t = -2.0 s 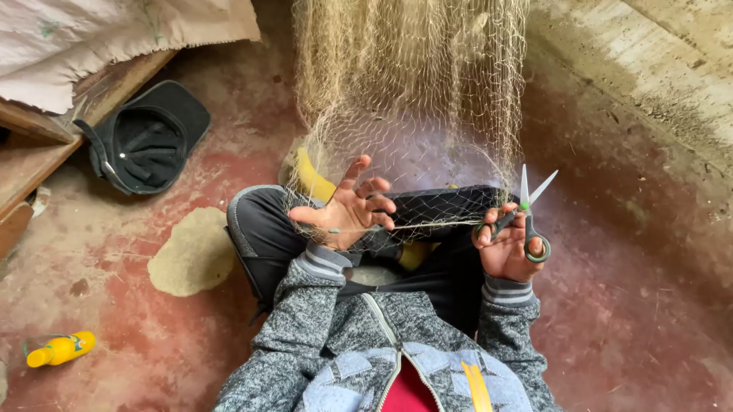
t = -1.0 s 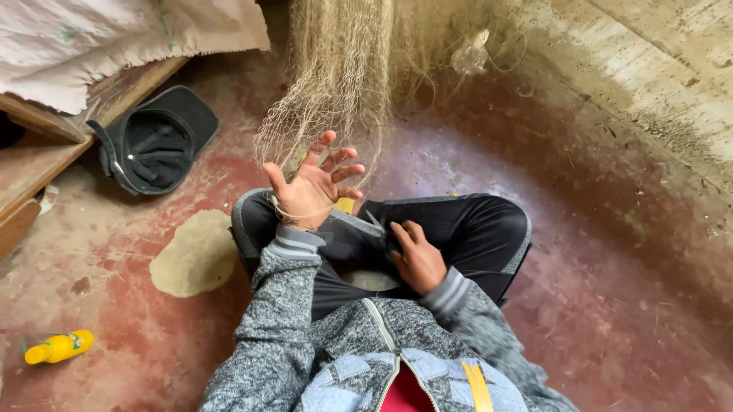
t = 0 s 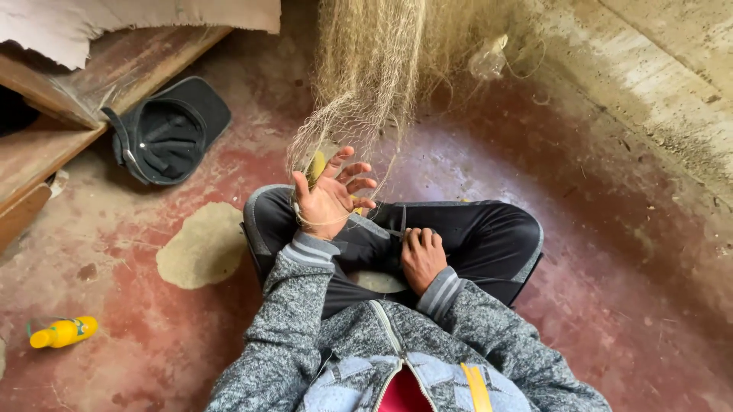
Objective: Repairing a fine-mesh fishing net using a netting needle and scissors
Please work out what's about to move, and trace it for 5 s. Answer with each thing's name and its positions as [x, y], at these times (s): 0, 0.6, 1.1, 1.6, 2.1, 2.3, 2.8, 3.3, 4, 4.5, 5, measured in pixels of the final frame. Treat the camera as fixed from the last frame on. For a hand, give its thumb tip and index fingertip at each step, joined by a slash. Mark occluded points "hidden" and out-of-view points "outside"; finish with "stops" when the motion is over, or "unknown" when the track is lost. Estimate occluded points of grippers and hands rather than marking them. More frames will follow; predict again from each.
fine-mesh fishing net: [366, 80] [361, 80] [368, 90] [446, 97] [545, 102] [551, 105] [431, 62] [408, 71] [410, 71] [459, 108] [498, 94]
black and green scissors: [404, 233] [402, 262] stops
yellow netting needle: [478, 389] [430, 285] [402, 226] [541, 253] [558, 230] [565, 221] [580, 201] [582, 200] [515, 234] [478, 250] [552, 279]
left hand: [293, 173]/[351, 149] [293, 176]/[351, 155] [310, 187]/[378, 170] [369, 166]/[344, 125] [390, 95]/[424, 117] [388, 93]/[389, 89] [194, 70]/[213, 89] [178, 114]/[191, 101] [202, 133]/[208, 127] [450, 263]/[455, 261] [381, 113]/[441, 107]
right hand: [405, 245]/[407, 231] outside [416, 200]/[392, 218] [587, 248]/[534, 236] outside/[714, 323] outside [628, 180]/[591, 167] [623, 176]/[587, 171] [536, 216]/[520, 207] [469, 272]/[467, 220] [544, 303]/[595, 240]

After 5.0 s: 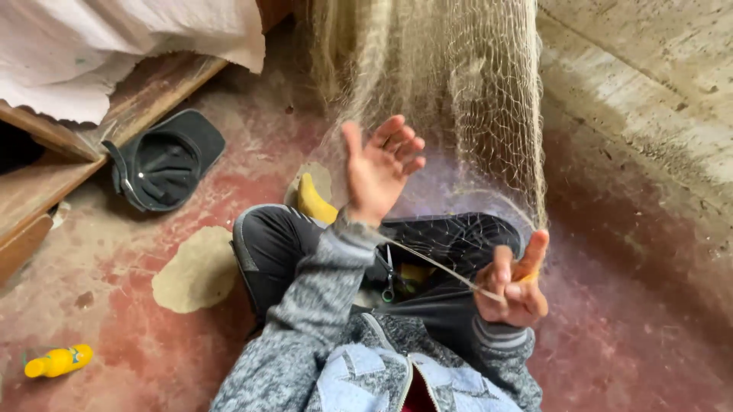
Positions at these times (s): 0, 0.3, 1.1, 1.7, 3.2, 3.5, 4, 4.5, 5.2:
fine-mesh fishing net: [447, 103] [402, 109] [380, 101] [390, 104] [355, 102] [368, 99] [409, 104] [363, 100] [378, 105]
yellow netting needle: [527, 278] [497, 251] [439, 197] [462, 194] hidden [430, 219] [499, 257] [463, 235] [475, 213]
left hand: [347, 126]/[399, 117] [301, 188]/[392, 176] [280, 189]/[359, 180] [234, 187]/[297, 156] [317, 186]/[403, 177] [334, 180]/[349, 163] [279, 161]/[332, 144] [322, 197]/[408, 193] [288, 174]/[314, 152]
right hand: [510, 296]/[548, 231] [468, 247]/[482, 201] [419, 185]/[414, 181] [454, 176]/[450, 176] [423, 213]/[403, 184] [438, 203]/[424, 216] [511, 239]/[499, 246] [452, 214]/[441, 203] [467, 191]/[462, 194]

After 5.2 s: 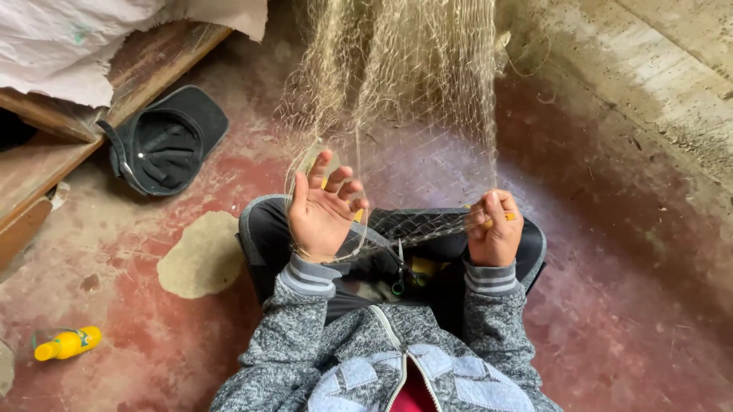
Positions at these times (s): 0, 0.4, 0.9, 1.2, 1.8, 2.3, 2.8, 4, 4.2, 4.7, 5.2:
fine-mesh fishing net: [401, 97] [400, 104] [390, 98] [354, 95] [369, 66] [356, 63] [353, 66] [404, 132] [379, 115] [313, 114] [320, 126]
yellow netting needle: [500, 219] [506, 217] [499, 213] [480, 209] [466, 228] [473, 229] hidden hidden hidden [462, 311] [380, 319]
left hand: [299, 175]/[328, 151] [281, 198]/[347, 182] [291, 239]/[380, 213] [306, 240]/[391, 219] [342, 168]/[323, 141] [308, 190]/[333, 155] [331, 188]/[333, 162] [308, 280]/[365, 236] [282, 252]/[297, 219] [179, 305]/[230, 248] [193, 319]/[258, 251]
right hand: [494, 194]/[488, 197] [506, 190]/[498, 194] [489, 186]/[483, 188] [457, 185]/[458, 163] [435, 203]/[420, 212] [453, 197]/[457, 184] [342, 293]/[342, 274] [412, 382]/[407, 376] [429, 347]/[416, 340] [430, 296]/[431, 263] [325, 327]/[348, 265]

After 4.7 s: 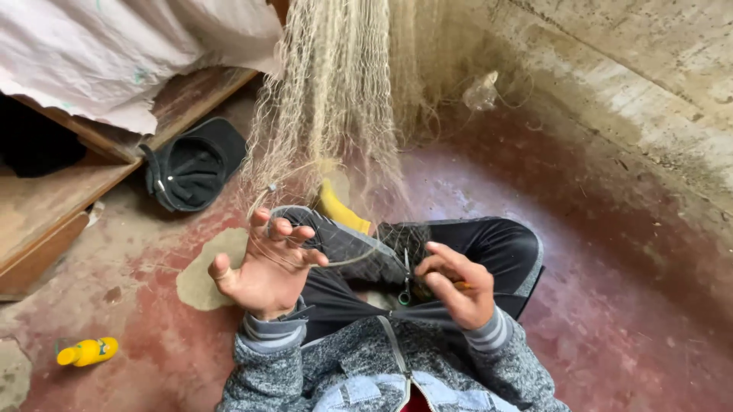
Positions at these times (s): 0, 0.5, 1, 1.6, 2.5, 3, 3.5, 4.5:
fine-mesh fishing net: [332, 109] [339, 109] [346, 105] [386, 114] [376, 121] [364, 83] [416, 94] [439, 113]
yellow netting needle: [458, 285] [385, 276] hidden hidden [473, 308] [454, 216] [521, 253] [542, 271]
left hand: [219, 259]/[263, 213] [234, 260]/[289, 207] [321, 230]/[316, 212] [370, 244]/[369, 249] [295, 199]/[351, 194] [316, 203]/[312, 177] [416, 201]/[400, 177] [333, 244]/[430, 210]
right hand: [430, 274]/[430, 244] [339, 286]/[359, 227] [358, 301]/[356, 295] [357, 319]/[348, 310] [446, 277]/[439, 253] [426, 185]/[416, 185] [510, 219]/[506, 211] [528, 234]/[522, 227]

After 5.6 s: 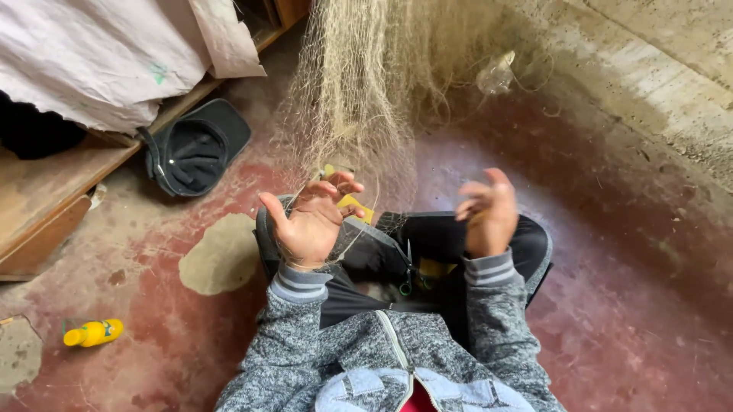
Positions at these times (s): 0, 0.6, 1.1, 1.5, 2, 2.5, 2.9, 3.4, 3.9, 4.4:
fine-mesh fishing net: [357, 97] [350, 91] [351, 87] [359, 95] [356, 99] [358, 99] [362, 94] [358, 78] [361, 87] [365, 78]
black and green scissors: [410, 267] [410, 267] [408, 250] [406, 253] [396, 292] [408, 312] [458, 271] [407, 205] [397, 196] [409, 199]
left hand: [260, 198]/[332, 192] [270, 194]/[341, 191] [260, 191]/[333, 195] [275, 205]/[348, 220] [281, 229]/[353, 233] [288, 238]/[359, 232] [313, 265]/[384, 235] [303, 279]/[388, 239] [302, 273]/[388, 240] [308, 277]/[392, 241]
right hand: [485, 191]/[484, 175] [388, 205]/[393, 201] [403, 266]/[416, 255] [405, 267]/[412, 249] [403, 301]/[391, 306] [424, 347]/[405, 315] [466, 299]/[466, 264] [428, 240]/[431, 209] [426, 235]/[428, 205] [426, 234]/[428, 206]

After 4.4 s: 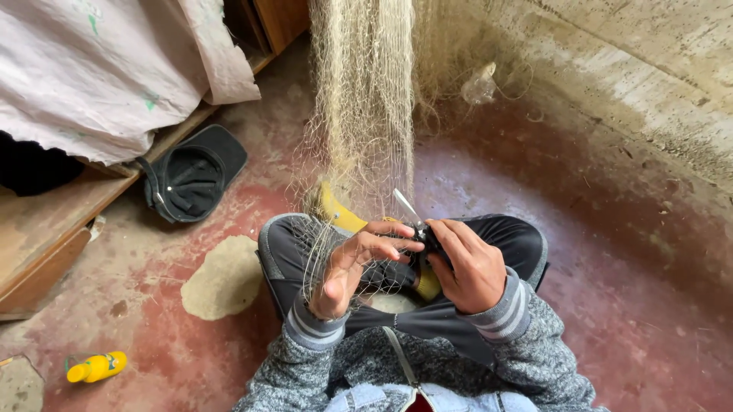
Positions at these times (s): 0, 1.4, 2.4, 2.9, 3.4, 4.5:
fine-mesh fishing net: [362, 109] [359, 121] [355, 115] [337, 105] [334, 99] [353, 99]
black and green scissors: [419, 227] [423, 225] [520, 214] stops
yellow netting needle: [392, 220] [392, 220] [392, 220] [387, 209] [390, 195] [399, 184]
left hand: [319, 298]/[395, 258] [290, 284]/[375, 262] [281, 245]/[351, 245] [256, 249]/[328, 243] [262, 238]/[327, 230] [320, 222]/[333, 235]
right hand: [426, 249]/[427, 222] [431, 245]/[428, 218] [520, 194]/[518, 185] [393, 212]/[399, 195] [392, 207]/[396, 202] [388, 180]/[381, 188]

